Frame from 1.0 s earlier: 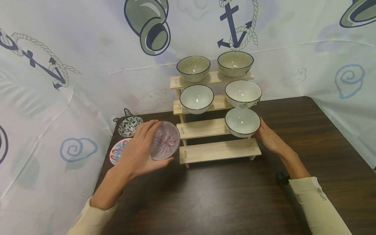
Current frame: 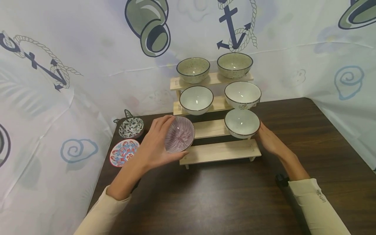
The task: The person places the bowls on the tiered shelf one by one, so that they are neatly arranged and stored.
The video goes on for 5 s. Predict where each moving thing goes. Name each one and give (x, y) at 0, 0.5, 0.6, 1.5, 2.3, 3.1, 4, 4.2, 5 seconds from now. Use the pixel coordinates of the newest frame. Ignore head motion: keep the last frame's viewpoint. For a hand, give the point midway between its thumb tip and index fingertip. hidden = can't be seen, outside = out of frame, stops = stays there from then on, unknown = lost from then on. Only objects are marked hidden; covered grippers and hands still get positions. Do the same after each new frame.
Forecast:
purple striped bowl: (179, 134) (187, 133) (188, 132) (196, 131) (201, 129) stops
left hand: (177, 134) (185, 134) (186, 134) (194, 133) (199, 130) (201, 130) (193, 132) (188, 132) (155, 132)

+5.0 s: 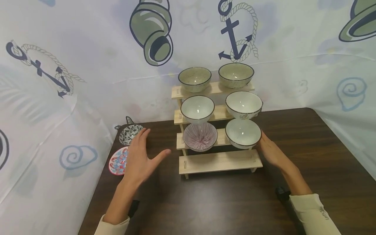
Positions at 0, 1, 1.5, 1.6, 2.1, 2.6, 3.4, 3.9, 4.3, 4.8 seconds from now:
red and blue patterned bowl: (123, 161) (123, 161) (123, 161) (123, 161) (124, 159) (126, 159) (130, 153) (133, 151) (138, 152) (148, 154)
left hand: (155, 139) (135, 145) (128, 150) (128, 151) (127, 154) (126, 156) (130, 151) (133, 149) (139, 149) (147, 154)

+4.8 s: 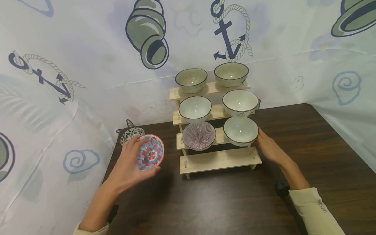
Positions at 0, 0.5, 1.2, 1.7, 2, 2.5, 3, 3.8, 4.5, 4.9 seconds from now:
red and blue patterned bowl: (148, 153) (156, 158) (165, 164) (173, 169) (179, 172) (189, 175) (198, 175) (215, 173) (223, 169) (229, 169)
left hand: (148, 155) (156, 159) (166, 166) (174, 171) (180, 176) (190, 179) (200, 180) (216, 178) (222, 174) (228, 174)

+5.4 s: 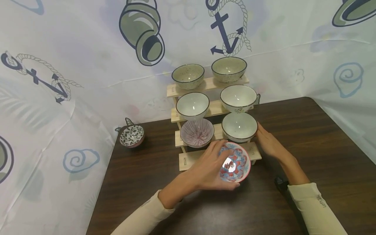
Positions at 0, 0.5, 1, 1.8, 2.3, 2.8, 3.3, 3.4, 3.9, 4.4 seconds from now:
red and blue patterned bowl: (232, 163) (238, 162) (242, 161) (245, 157) stops
left hand: (230, 168) (234, 172) (239, 168) (243, 160) (245, 156) (238, 158) (235, 164) (234, 166) (228, 171) (219, 174)

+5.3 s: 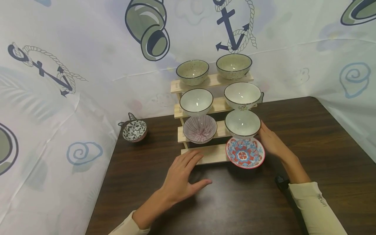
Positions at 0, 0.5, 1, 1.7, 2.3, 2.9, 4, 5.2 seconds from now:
left hand: (203, 167) (191, 164) (176, 152) (162, 141) (155, 138) (148, 135) (139, 129) (134, 127)

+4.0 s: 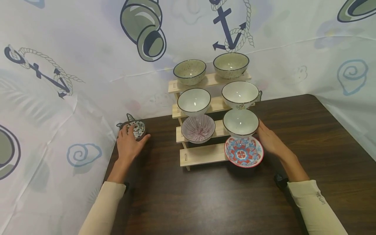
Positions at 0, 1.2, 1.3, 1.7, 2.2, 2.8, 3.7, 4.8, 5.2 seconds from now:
black and white floral bowl: (133, 131) (134, 130) (134, 130) (133, 129) (132, 127) (130, 128) (134, 133) (143, 141) (150, 148)
left hand: (137, 130) (133, 128) (132, 127) (132, 127) (131, 124) (129, 125) (134, 129) (143, 140) (150, 147)

